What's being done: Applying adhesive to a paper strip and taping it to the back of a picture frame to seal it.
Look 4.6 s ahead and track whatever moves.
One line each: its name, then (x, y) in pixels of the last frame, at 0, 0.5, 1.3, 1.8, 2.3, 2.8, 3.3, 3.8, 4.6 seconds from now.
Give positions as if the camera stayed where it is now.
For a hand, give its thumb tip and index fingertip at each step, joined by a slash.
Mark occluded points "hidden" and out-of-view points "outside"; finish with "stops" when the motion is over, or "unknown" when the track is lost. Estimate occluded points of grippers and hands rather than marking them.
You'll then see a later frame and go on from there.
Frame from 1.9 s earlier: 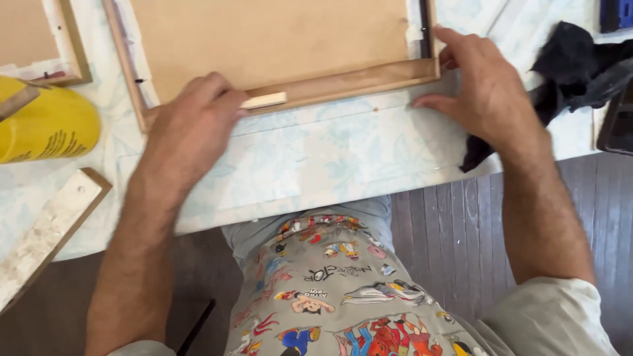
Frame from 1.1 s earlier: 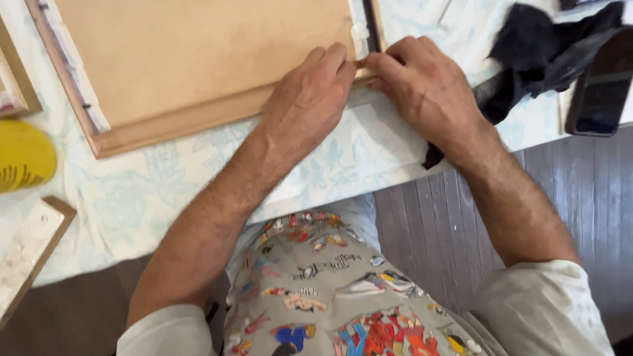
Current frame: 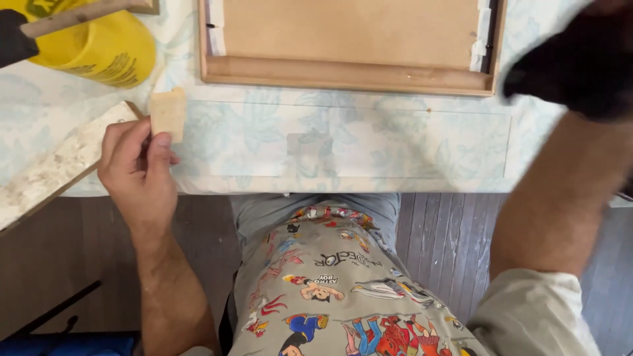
small pale wooden block: (167, 116) (155, 108) (203, 121) hidden hidden hidden hidden hidden (327, 131)
black cloth: (574, 69) (371, 72) (228, 64) (353, 71) (219, 55) (473, 80) (425, 59) (460, 21) (544, 87)
left hand: (162, 131)/(159, 121) (156, 126)/(146, 114) (191, 97)/(198, 73) (188, 103)/(197, 81) (194, 103)/(200, 106) (196, 97)/(191, 99) (320, 91)/(339, 75) (321, 99)/(338, 77) (332, 112)/(335, 79)
right hand: (541, 51)/(555, 38) (369, 74)/(362, 54) (218, 62)/(230, 62) (358, 79)/(345, 72) (216, 65)/(223, 63) (480, 83)/(464, 78) (427, 75)/(414, 72) (476, 64)/(443, 52) (555, 68)/(532, 44)

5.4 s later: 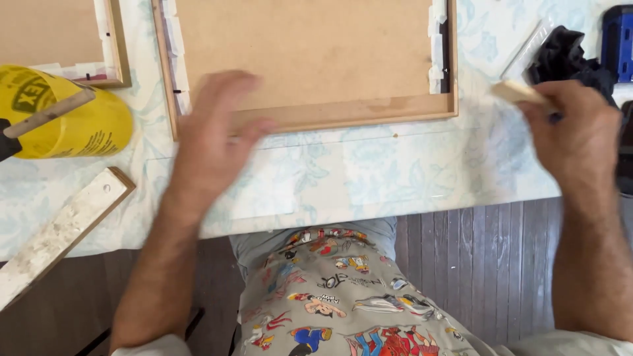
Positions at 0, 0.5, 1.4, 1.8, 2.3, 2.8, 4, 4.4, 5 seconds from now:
wooden picture frame with brown backing: (307, 51) (313, 41) (389, 83) (312, 109) (253, 64) (255, 47) (266, 57) stops
small pale wooden block: (519, 94) (549, 87) stops
left hand: (272, 121)/(258, 81) (182, 104)/(157, 65) (155, 11)/outside (191, 111)/(165, 65) (184, 176)/(133, 138) (165, 112)/(149, 79) (172, 111)/(136, 86) (219, 170)/(217, 153) (267, 212)/(251, 163)
right hand: (521, 103)/(539, 86) outside (529, 128)/(510, 139) (403, 267)/(381, 243) (291, 205)/(272, 167) (274, 150)/(262, 141) outside unknown

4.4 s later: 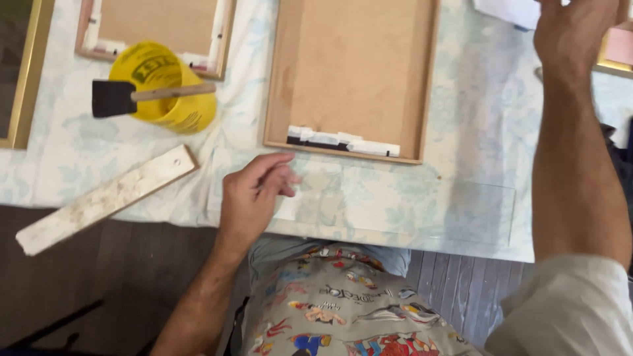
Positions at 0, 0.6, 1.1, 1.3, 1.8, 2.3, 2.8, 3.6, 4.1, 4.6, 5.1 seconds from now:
roll of brown paper tape: hidden (326, 197) (294, 137) (308, 138) (312, 136) (313, 137) (314, 137) (323, 138) (447, 153) (445, 155) (442, 154)
left hand: (290, 170)/(294, 156) (324, 217)/(322, 171) (266, 142)/(266, 110) (270, 143)/(266, 124) (266, 142)/(265, 127) (265, 142)/(266, 124) (263, 140)/(270, 124) stops

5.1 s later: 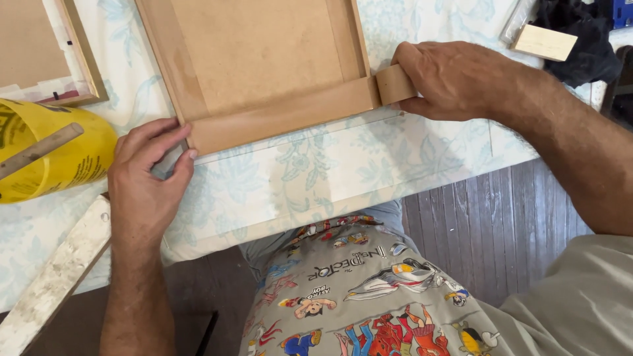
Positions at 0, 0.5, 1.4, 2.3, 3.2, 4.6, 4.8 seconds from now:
roll of brown paper tape: (396, 84) (388, 86) (372, 85) (319, 198) (433, 172) (589, 92) (597, 89)
left hand: (190, 150)/(186, 124) (191, 151)/(188, 124) (181, 149)/(179, 124) (196, 305)/(214, 281) (411, 227)/(411, 209) (582, 128)/(591, 109) (599, 125)/(603, 105)
right hand: (401, 105)/(414, 72) (391, 105)/(412, 81) (392, 82)/(408, 87) (329, 217)/(303, 180) (431, 171)/(429, 144) (581, 130)/(585, 125) (582, 129)/(582, 134)

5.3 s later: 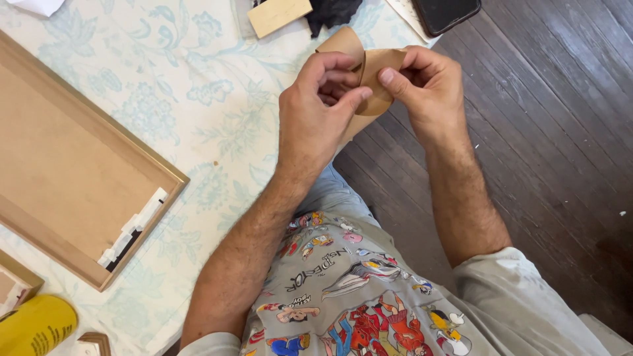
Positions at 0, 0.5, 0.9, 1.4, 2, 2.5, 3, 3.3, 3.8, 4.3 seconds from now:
roll of brown paper tape: (341, 46) (334, 37) (341, 41) (344, 41) (361, 52) (367, 59) (366, 64) (363, 60) (361, 62) (349, 75)
left hand: (369, 93)/(353, 63) (366, 86)/(354, 65) (373, 71)/(361, 63) (370, 67)/(365, 67) (375, 71)/(371, 73) (380, 76)/(377, 81) (373, 81)/(371, 86) (371, 77)/(373, 76) (352, 90)/(371, 76) (326, 89)/(323, 82)
right hand: (378, 73)/(391, 78) (378, 71)/(389, 74) (372, 75)/(389, 81) (376, 82)/(387, 67) (386, 66)/(384, 66) (393, 71)/(388, 67) (434, 52)/(428, 51) (390, 68)/(394, 68) (387, 73)/(389, 75) (402, 73)/(402, 76)

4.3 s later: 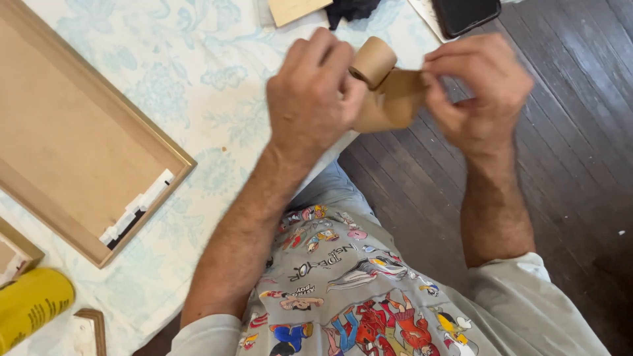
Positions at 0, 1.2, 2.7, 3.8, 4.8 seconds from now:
roll of brown paper tape: (373, 61) (389, 127) (362, 67) (300, 154) (300, 154)
clear plastic blade case: (263, 12) hidden hidden (205, 330) hidden
left hand: (344, 78)/(342, 70) (301, 78)/(326, 19) unknown
right hand: (421, 67)/(422, 70) (395, 98)/(393, 94) (371, 87)/(342, 36) (245, 313)/(243, 303) (286, 287)/(301, 292)

